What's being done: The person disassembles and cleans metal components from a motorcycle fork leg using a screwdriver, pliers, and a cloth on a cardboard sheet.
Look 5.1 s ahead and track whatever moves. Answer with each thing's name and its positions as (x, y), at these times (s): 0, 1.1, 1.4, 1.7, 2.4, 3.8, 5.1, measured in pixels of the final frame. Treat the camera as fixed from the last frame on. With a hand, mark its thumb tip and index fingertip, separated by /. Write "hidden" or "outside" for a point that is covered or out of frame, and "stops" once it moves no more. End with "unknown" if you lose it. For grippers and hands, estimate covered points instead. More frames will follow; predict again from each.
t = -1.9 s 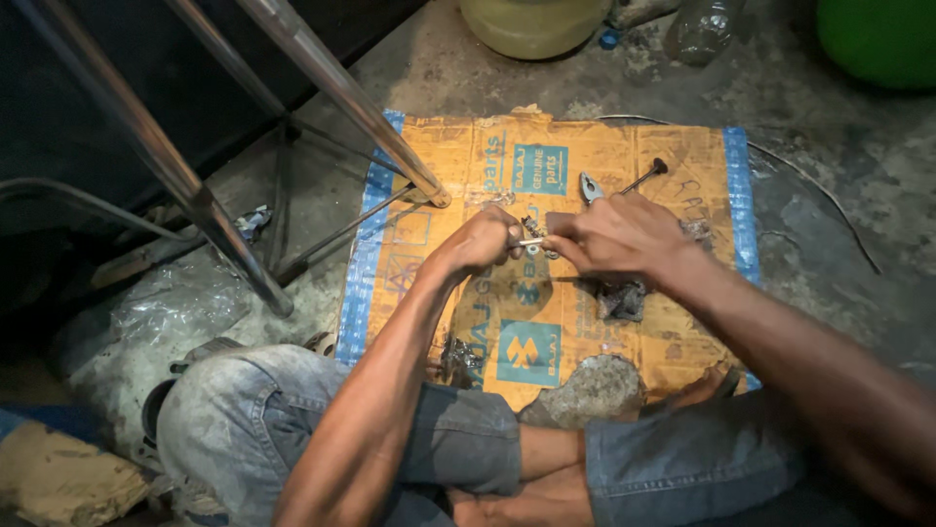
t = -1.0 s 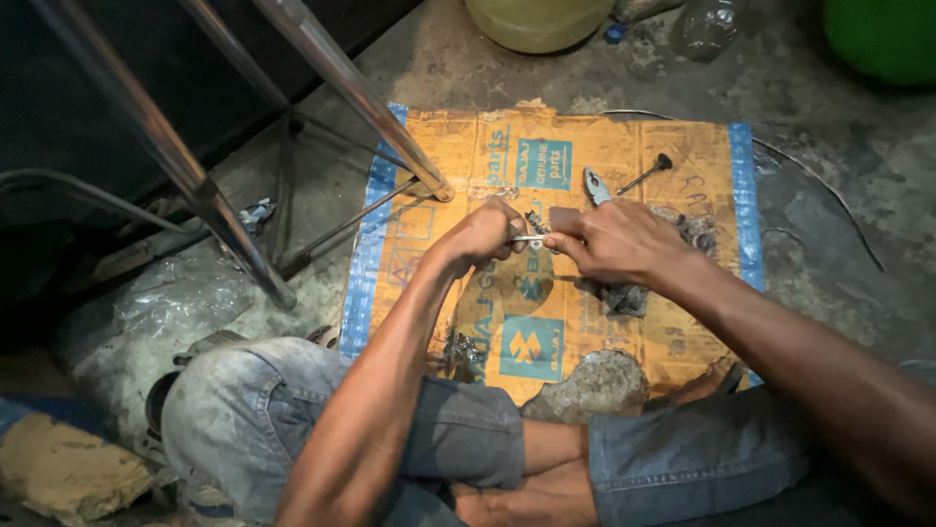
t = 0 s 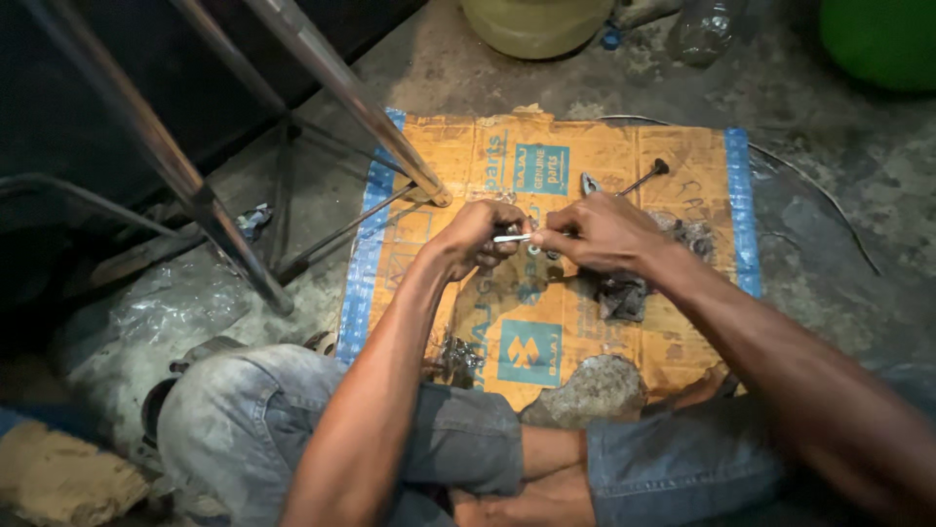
green-handled screwdriver: (532, 237) (544, 203) (547, 209) (547, 224) (550, 237) (547, 199) (548, 207)
dark metal rocker arm: (506, 234) (508, 208) (516, 214) (523, 222) (527, 237) (518, 211) (526, 214)
left hand: (515, 217)/(528, 236) (503, 191)/(515, 183) (508, 201)/(524, 201) (513, 216)/(526, 221) (517, 242)/(527, 237) (508, 188)/(531, 185) (516, 195)/(537, 204)
right hand: (538, 239)/(560, 245) (551, 208)/(571, 204) (551, 215)/(576, 221) (552, 226)/(569, 236) (554, 242)/(562, 243) (551, 206)/(566, 201) (554, 210)/(582, 235)

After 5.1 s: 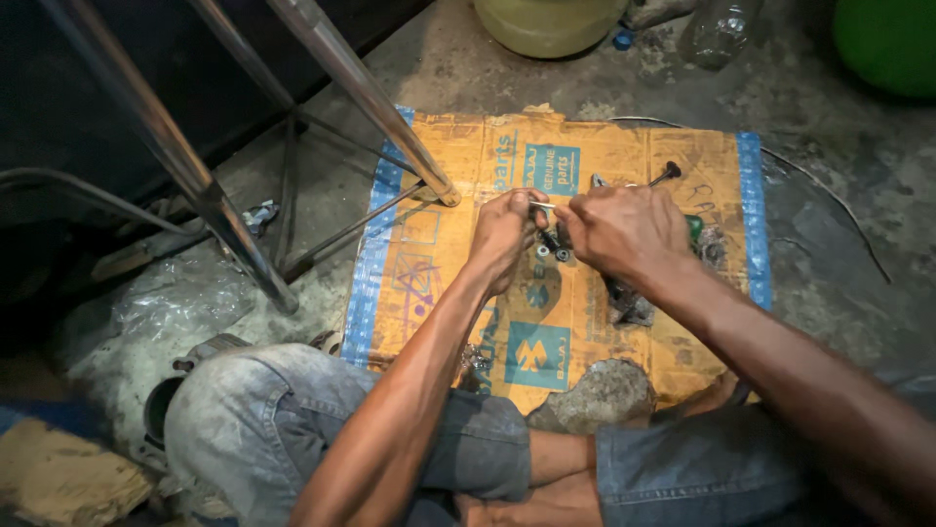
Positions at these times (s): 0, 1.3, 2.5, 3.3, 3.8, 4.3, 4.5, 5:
green-handled screwdriver: (556, 208) (559, 243) hidden (565, 216) (568, 224) (594, 222) (599, 222) (584, 224)
dark metal rocker arm: (532, 214) (547, 247) (542, 217) (492, 222) (503, 237) stops
left hand: (522, 194)/(544, 203) (555, 225)/(559, 248) (532, 179)/(529, 215) (469, 166)/(491, 204) (491, 205)/(494, 219) (481, 232)/(460, 227) (492, 225)/(473, 216) (507, 192)/(492, 204)
right hand: (563, 211)/(590, 237) (560, 249)/(562, 233) (559, 193)/(569, 241) (571, 227)/(572, 228) (570, 229)/(559, 218) (578, 236)/(578, 215) (581, 238)/(582, 219) (546, 236)/(557, 227)

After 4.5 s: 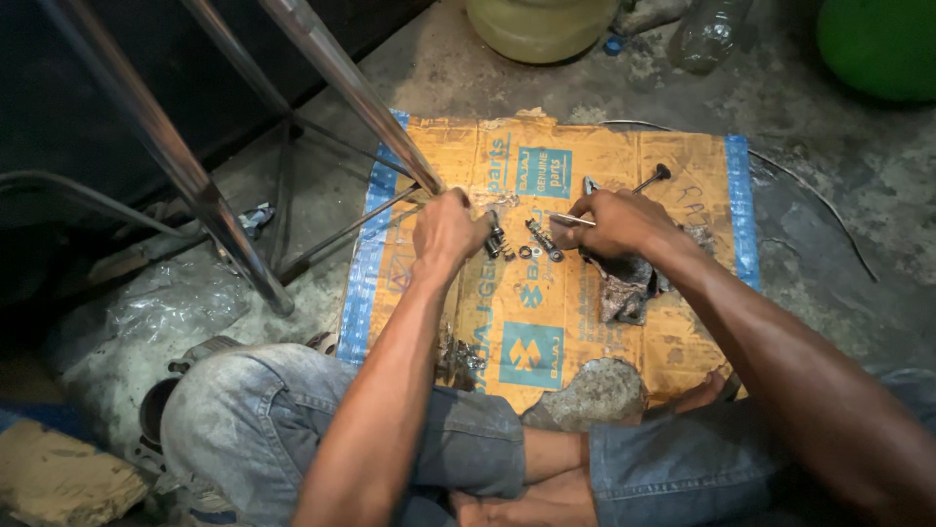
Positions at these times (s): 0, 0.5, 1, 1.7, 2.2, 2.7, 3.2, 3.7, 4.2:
green-handled screwdriver: (589, 222) (574, 224) (581, 216) (571, 231) (564, 238) (555, 232) (569, 201) (581, 192) (581, 196)
dark metal rocker arm: (500, 202) (499, 208) (515, 194) (512, 198) (506, 201) (480, 190) (511, 205) (527, 210) (534, 214)
left hand: (484, 225)/(466, 216) (499, 193)/(484, 204) (500, 183)/(503, 176) (498, 180)/(502, 177) (491, 185)/(498, 178) (466, 174)/(471, 171) (502, 189)/(506, 188) (518, 197)/(521, 195) (527, 205)/(534, 203)
right hand: (571, 238)/(573, 219) (537, 236)/(548, 227) (538, 208)/(537, 210) (543, 195)/(532, 223) (535, 198)/(533, 226) (529, 229)/(544, 240) (520, 222)/(533, 189) (538, 217)/(548, 200) (541, 218)/(554, 208)

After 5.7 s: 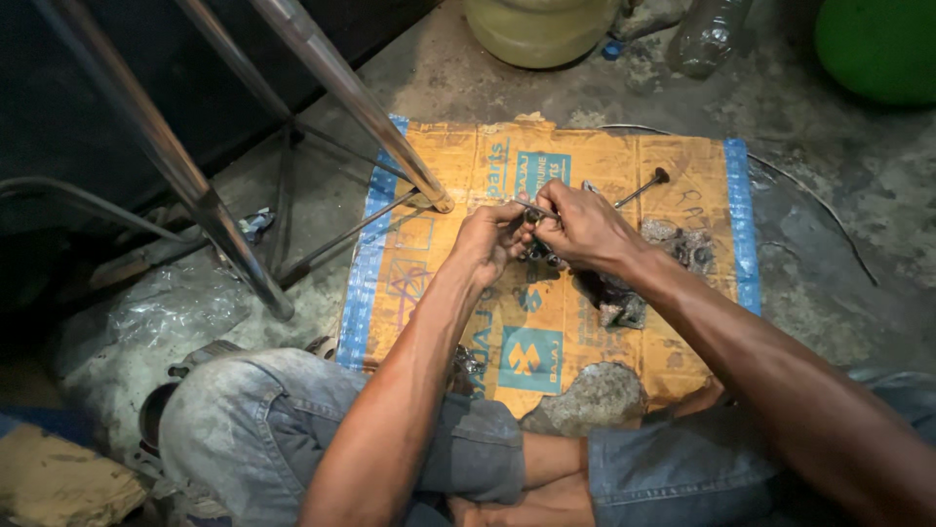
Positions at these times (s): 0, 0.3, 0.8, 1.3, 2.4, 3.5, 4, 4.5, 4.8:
green-handled screwdriver: (553, 217) (554, 228) (521, 292) stops
dark metal rocker arm: (526, 218) (490, 203) (489, 201) (492, 202) (489, 204) (477, 197) (523, 207) (532, 211) (533, 210)
red-handled pliers: hidden hidden (595, 221) (596, 221) (563, 204) (585, 218) (580, 220) (571, 224) (571, 224)
dirty grey cloth: (667, 256) (667, 256) (667, 256) (628, 295) (673, 195) (678, 215) (680, 236) stops
left hand: (517, 205)/(524, 210) (478, 189)/(484, 189) (476, 187)/(484, 185) (478, 186)/(484, 185) (486, 188)/(490, 185) (463, 183)/(468, 183) (507, 197)/(514, 193) (521, 199)/(524, 197) (519, 199)/(523, 197)
right hand: (544, 221)/(552, 213) (544, 231)/(541, 217) (611, 265)/(625, 248) (596, 242)/(613, 240) (601, 225)/(574, 204) (606, 241)/(617, 228) (532, 222)/(566, 163) stops

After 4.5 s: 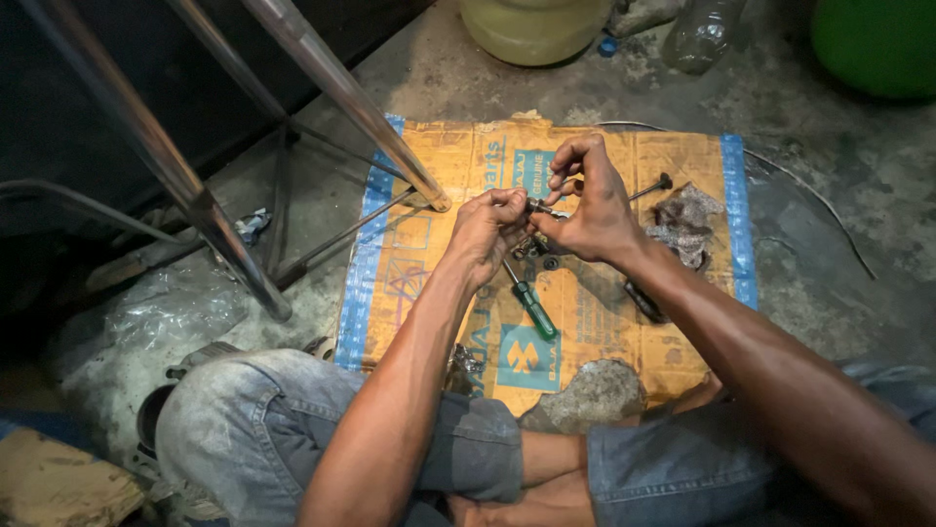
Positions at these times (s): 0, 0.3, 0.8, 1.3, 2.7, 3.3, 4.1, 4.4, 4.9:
green-handled screwdriver: (522, 290) (522, 290) (522, 290) (522, 290) (536, 276) (553, 205) (546, 200) (543, 198) (529, 203)
dark metal rocker arm: (531, 208) (532, 207) (532, 207) (534, 209) (475, 197) (476, 195) (475, 199) (476, 199) (489, 203)
left hand: (520, 197)/(523, 194) (518, 196)/(522, 195) (519, 197)/(520, 195) (520, 199)/(520, 194) (470, 186)/(489, 175) (475, 187)/(489, 186) stops
right hand: (534, 217)/(558, 162) (532, 218)/(559, 160) (537, 215)/(558, 162) (531, 213)/(549, 169) (537, 290)/(543, 271) (552, 213)/(544, 205) (547, 219)/(536, 197) (544, 215)/(535, 194) (559, 226)/(528, 190)

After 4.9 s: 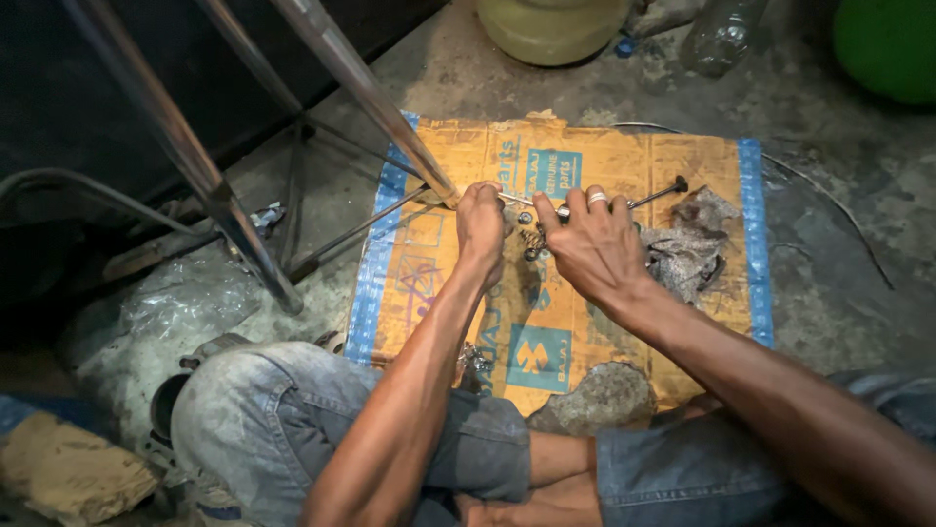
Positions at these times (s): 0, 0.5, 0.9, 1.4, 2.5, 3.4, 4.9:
green-handled screwdriver: (544, 206) (539, 212) (539, 215) (537, 203) (526, 203) (540, 212) (592, 237)
dark metal rocker arm: (502, 205) (508, 206) (512, 208) (519, 201) (513, 202) (516, 191) (513, 234)
left hand: (489, 190)/(501, 188) (501, 186)/(509, 187) (501, 185)/(510, 184) (503, 182)/(512, 181) (492, 171)/(515, 181) (527, 193)/(532, 186) (519, 242)/(510, 214)
right hand: (572, 230)/(542, 193) (577, 238)/(535, 197) (577, 248)/(535, 196) (560, 236)/(540, 200) (545, 237)/(530, 198) (552, 247)/(542, 207) (577, 252)/(566, 231)

